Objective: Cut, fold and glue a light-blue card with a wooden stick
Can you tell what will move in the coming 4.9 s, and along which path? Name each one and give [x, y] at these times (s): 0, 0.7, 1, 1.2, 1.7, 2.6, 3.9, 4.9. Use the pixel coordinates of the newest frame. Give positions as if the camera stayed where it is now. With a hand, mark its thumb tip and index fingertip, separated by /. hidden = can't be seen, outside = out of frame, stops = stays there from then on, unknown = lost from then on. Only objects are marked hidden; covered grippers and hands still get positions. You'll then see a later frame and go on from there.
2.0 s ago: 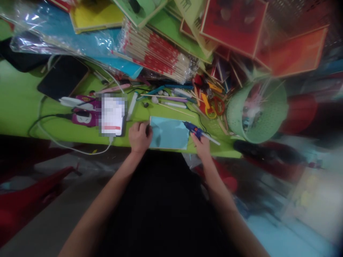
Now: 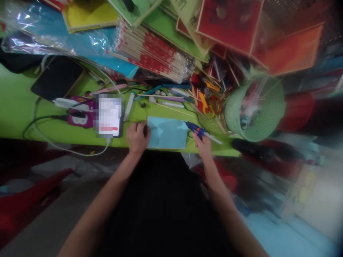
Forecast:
blue hot glue gun: [197, 130] [194, 129] [198, 130] [199, 130] [196, 130] [200, 130] [200, 131] [222, 135]
right hand: [193, 133]/[195, 139] [191, 133]/[192, 136] [195, 134]/[196, 138] [197, 134]/[196, 136] [193, 133]/[194, 138] [196, 133]/[198, 139] [196, 133]/[197, 138] [220, 136]/[216, 139]

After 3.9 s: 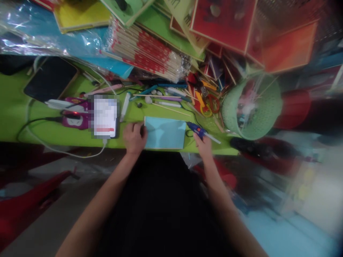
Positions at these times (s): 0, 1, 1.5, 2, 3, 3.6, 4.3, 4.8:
blue hot glue gun: [198, 130] [220, 134] [217, 133] stops
thin wooden stick: [174, 110] [174, 110] [174, 110] [168, 107] [164, 118] stops
left hand: [144, 128]/[143, 124] [144, 128]/[142, 124] [145, 127]/[144, 123] [145, 127]/[145, 123] [145, 127]/[146, 123] [145, 129]/[150, 119] stops
right hand: [194, 133]/[195, 138] [217, 134]/[214, 138] [202, 125]/[200, 125] [178, 111]/[177, 111] [173, 119]/[176, 120] [174, 119]/[175, 120] [193, 122]/[190, 120] [183, 132]/[180, 123]

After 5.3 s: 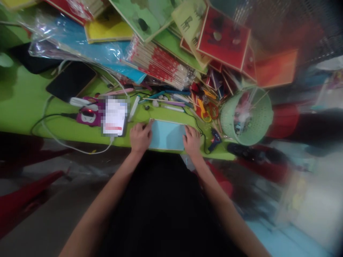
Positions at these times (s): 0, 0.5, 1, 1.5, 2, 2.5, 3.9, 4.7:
right hand: [184, 135]/[184, 126] [184, 135]/[184, 125] [183, 135]/[184, 125] [184, 135]/[184, 125] [165, 132]/[163, 121] [155, 131]/[152, 120] [184, 135]/[185, 125] [167, 132]/[167, 121]

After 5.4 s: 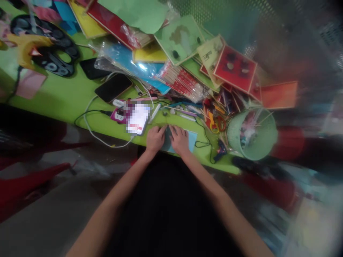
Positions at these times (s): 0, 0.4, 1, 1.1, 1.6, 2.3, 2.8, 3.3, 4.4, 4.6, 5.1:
thin wooden stick: [182, 128] [182, 128] [181, 128] [180, 127] [173, 126] [172, 126] [167, 129] [165, 135] [178, 149] stops
left hand: [163, 131]/[166, 125] [163, 132]/[167, 124] [163, 129]/[165, 122] [162, 130]/[163, 120] [154, 139]/[151, 129] [153, 141]/[153, 131] [153, 148]/[155, 142] [156, 150]/[154, 149] [160, 133]/[160, 127] [156, 132]/[158, 127] [162, 131]/[159, 132]
right hand: [171, 136]/[171, 125] [195, 141]/[197, 133] [196, 144]/[199, 134] [198, 146]/[200, 137] [201, 149]/[201, 142] [193, 150]/[191, 148] [192, 145]/[192, 139] [191, 139]/[192, 131] [189, 150]/[190, 143] [187, 148]/[187, 142] [169, 134]/[168, 124]

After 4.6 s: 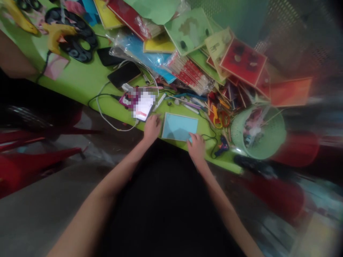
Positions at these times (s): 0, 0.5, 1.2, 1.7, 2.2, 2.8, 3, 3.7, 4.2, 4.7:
left hand: [159, 121]/[161, 116] [164, 121]/[162, 122] stops
right hand: [188, 139]/[189, 134] [171, 124]/[171, 115] [169, 123]/[168, 114] [172, 123]/[172, 114] [172, 124]/[173, 114] [177, 126]/[178, 115] [185, 127]/[187, 117] [193, 128]/[195, 120] [169, 124]/[170, 113] [168, 124]/[168, 113]

